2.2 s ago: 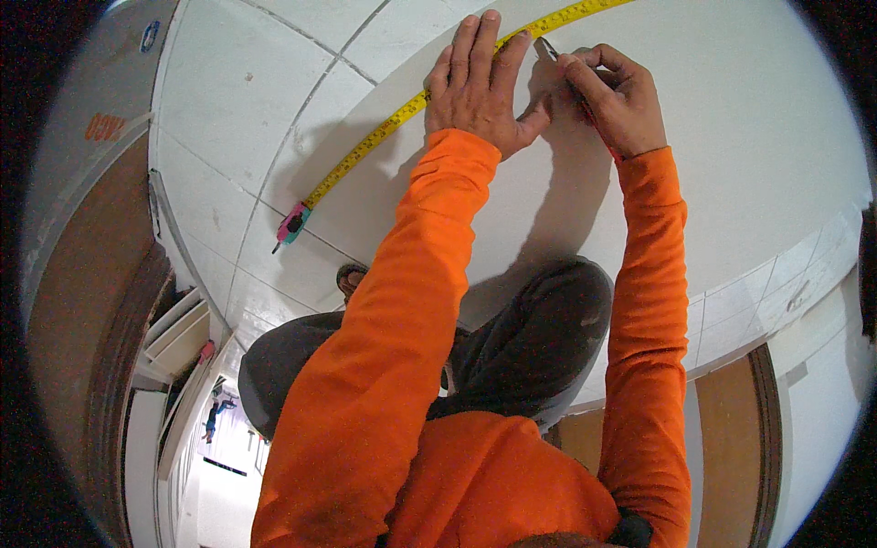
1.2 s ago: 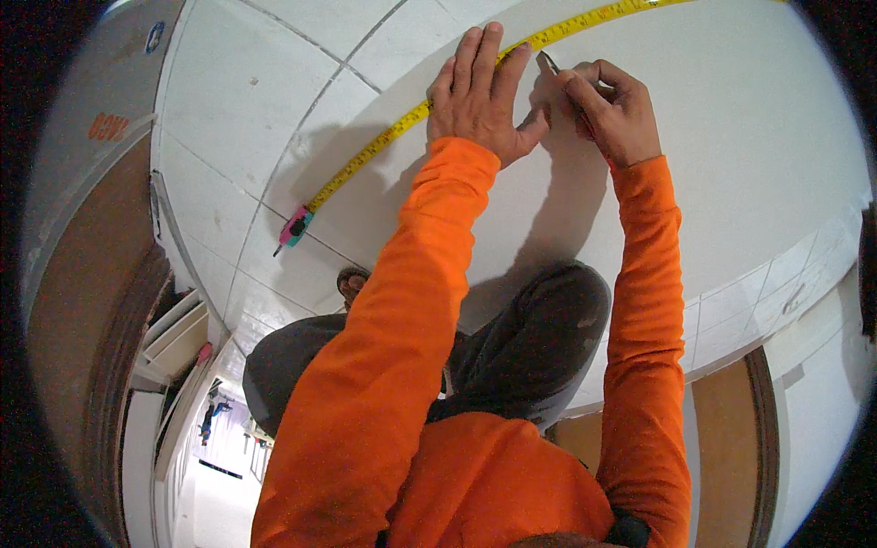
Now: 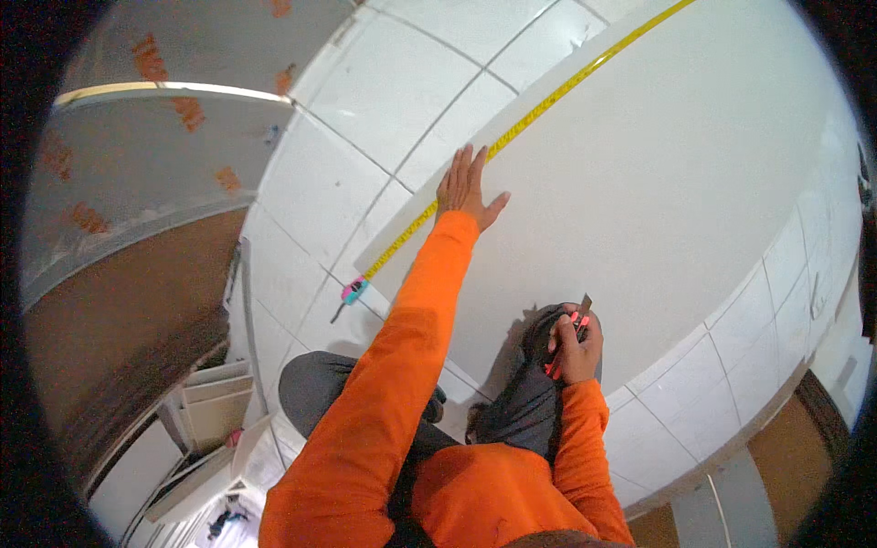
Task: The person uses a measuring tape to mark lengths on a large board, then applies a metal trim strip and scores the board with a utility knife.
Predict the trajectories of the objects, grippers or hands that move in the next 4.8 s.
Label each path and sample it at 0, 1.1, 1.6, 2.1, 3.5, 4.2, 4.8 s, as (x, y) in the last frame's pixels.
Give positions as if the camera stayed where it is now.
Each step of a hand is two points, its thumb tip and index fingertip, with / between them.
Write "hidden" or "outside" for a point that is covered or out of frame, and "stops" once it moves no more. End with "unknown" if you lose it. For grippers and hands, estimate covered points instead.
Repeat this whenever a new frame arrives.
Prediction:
pink and blue tape measure with yellow blade: (355, 290) (355, 290) (355, 286) (394, 295) (397, 302) (396, 306) (374, 312)
left hand: (502, 195)/(478, 147) (349, 299)/(327, 264) (369, 274)/(356, 264) (421, 276)/(419, 266) (418, 281)/(414, 279) (419, 279)/(416, 277) (398, 276)/(399, 277)
right hand: (564, 316)/(566, 307) (540, 336)/(580, 322) (544, 338)/(585, 316) unknown

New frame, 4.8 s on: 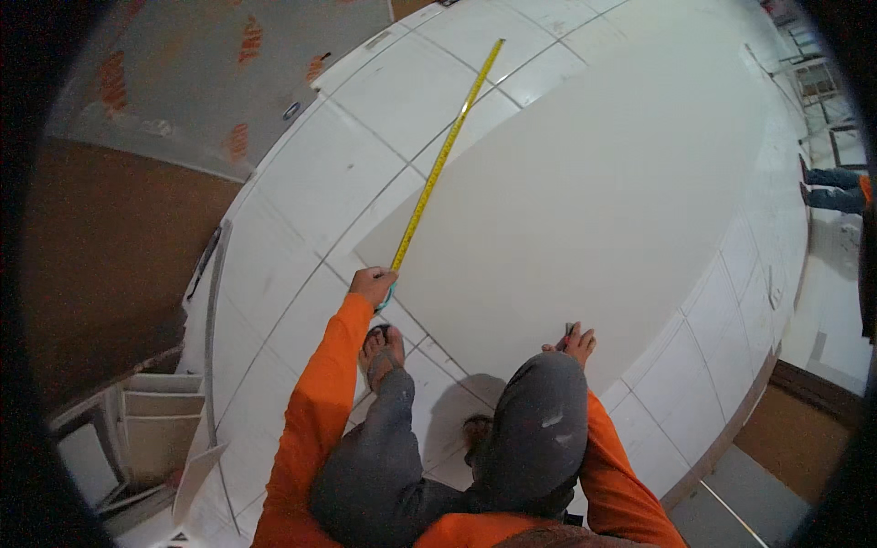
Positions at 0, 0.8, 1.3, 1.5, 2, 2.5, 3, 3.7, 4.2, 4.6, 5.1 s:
pink and blue tape measure with yellow blade: (382, 292) (325, 329) (312, 414) (313, 416) (314, 422) (314, 428) (314, 428) (314, 428) (314, 428) (314, 428) hidden
red and black utility knife: (570, 337) hidden hidden hidden hidden hidden hidden hidden hidden hidden (550, 340)
long metal trim strip: (211, 404) (211, 404) (211, 404) (211, 404) (155, 421) (143, 388) (199, 407) (270, 445) (208, 467) (220, 495) outside
long beige board offcut: (196, 482) (196, 482) (196, 482) (196, 482) (196, 482) (196, 482) (190, 482) (194, 454) (194, 465) stops
left hand: (395, 274)/(393, 279) (336, 307)/(339, 317) (319, 394)/(290, 403) (301, 391)/(279, 400) (238, 328)/(218, 330) (236, 336)/(220, 338) (217, 456)/(224, 469) (213, 447)/(220, 458) (270, 457)/(282, 460) (239, 474)/(239, 463) unknown
right hand: (540, 348)/(578, 322) (567, 320)/(593, 298) (562, 288)/(582, 265) (563, 277)/(582, 255) (549, 254)/(565, 234) (291, 239)/(278, 228) (258, 253)/(241, 249) (362, 339)/(347, 329) (385, 334)/(371, 326) (446, 268)/(428, 264) (508, 297)/(532, 295)

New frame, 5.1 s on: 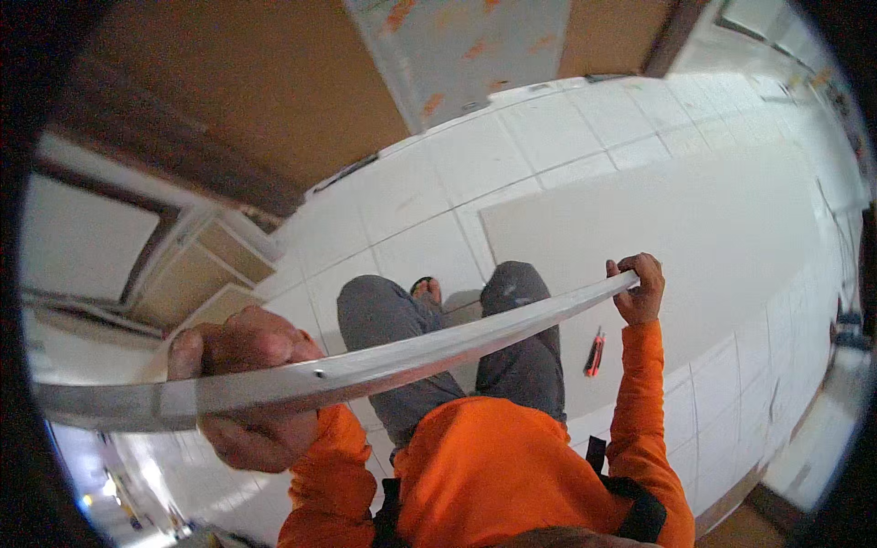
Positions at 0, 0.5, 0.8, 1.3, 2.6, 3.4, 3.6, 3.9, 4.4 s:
long metal trim strip: (260, 393) (807, 418) (798, 311) (738, 292) (611, 270) (614, 285) (628, 315) (636, 330) (642, 321)
right hand: (615, 263)/(628, 267) (673, 410)/(677, 416) (655, 470)/(655, 472) (656, 455)/(661, 460) (635, 411)/(624, 438) (633, 414)/(622, 436) (635, 408)/(628, 433) (639, 407)/(630, 432) (650, 402)/(640, 429)

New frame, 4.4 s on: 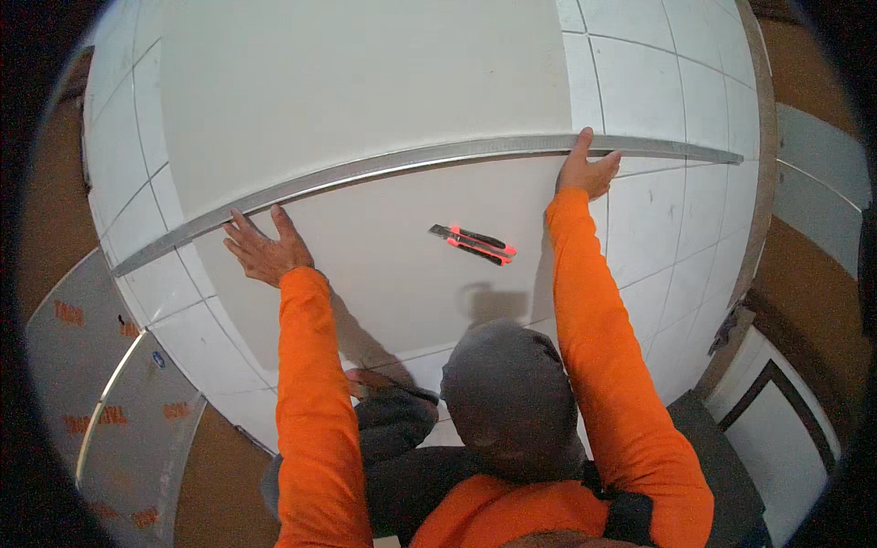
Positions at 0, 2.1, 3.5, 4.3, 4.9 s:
long metal trim strip: (418, 159) (341, 180) (334, 180) (417, 159) (415, 162)

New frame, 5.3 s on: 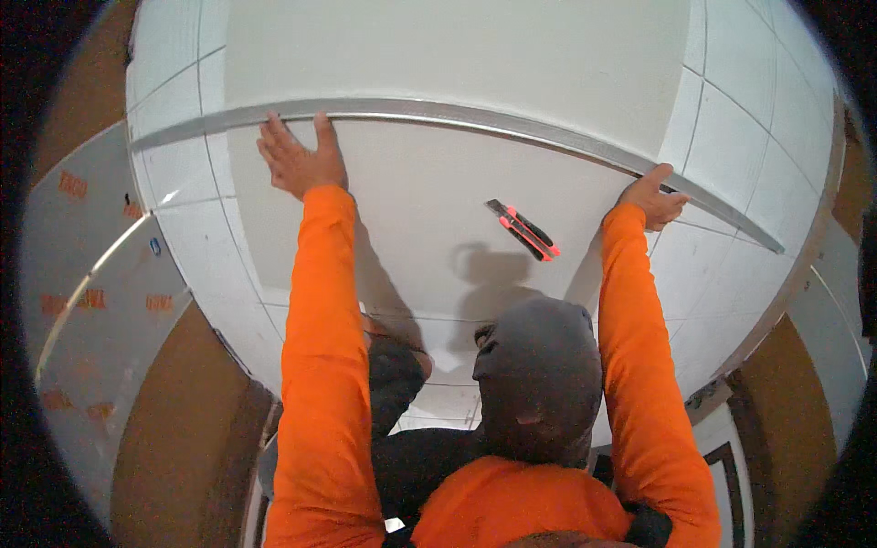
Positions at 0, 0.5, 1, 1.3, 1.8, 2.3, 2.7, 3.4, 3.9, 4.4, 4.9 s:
red and black utility knife: (525, 232) (525, 232) (525, 232) (587, 206) (629, 216) (642, 213) (653, 182) (645, 167) (639, 168) (646, 175) (634, 161)
long metal trim strip: (466, 116) (447, 109) (454, 106) (449, 106) (453, 111) (476, 133) (491, 131) (422, 124) (466, 134) (451, 129) (455, 127)
left hand: (326, 117)/(269, 117) (334, 113)/(263, 110) (348, 108)/(265, 106) (350, 108)/(266, 106) (353, 111)/(271, 108) (342, 126)/(265, 122) (343, 125)/(265, 121) (353, 123)/(265, 124) (335, 129)/(259, 129) (341, 127)/(261, 123) (308, 126)/(261, 116)
right hand: (667, 165)/(687, 200) (667, 162)/(687, 197) (555, 215)/(584, 199) (572, 212)/(596, 205) (598, 211)/(619, 225) (611, 200)/(632, 216) (628, 172)/(674, 192) (622, 170)/(655, 182) (615, 170)/(664, 188) (621, 173)/(671, 192) (614, 163)/(671, 184)

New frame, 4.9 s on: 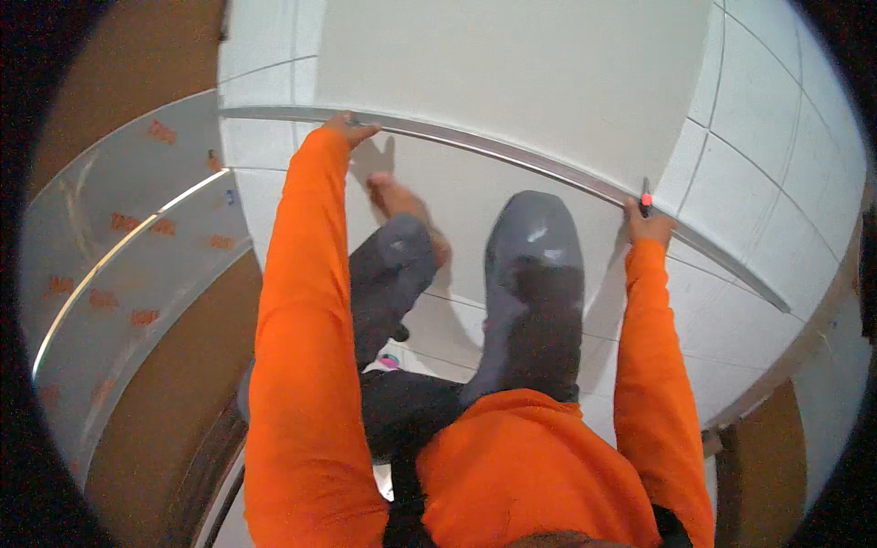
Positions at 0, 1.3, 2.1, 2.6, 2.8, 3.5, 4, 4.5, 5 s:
red and black utility knife: (645, 203) (658, 217) (655, 214) (655, 220) (653, 221) (656, 220) (650, 211) stops
long metal trim strip: (500, 151) (477, 147) (508, 160) (497, 157) (497, 159) (491, 154) (516, 162) (513, 164) (505, 157)
left hand: (388, 127)/(350, 108) (390, 129)/(333, 120) unknown
right hand: (628, 202)/(679, 230) (641, 215)/(654, 235) (634, 211)/(666, 235) (630, 217)/(671, 241) (628, 214)/(674, 239) (634, 217)/(664, 237) (627, 211)/(670, 234) (623, 210)/(673, 237) (624, 208)/(657, 230)

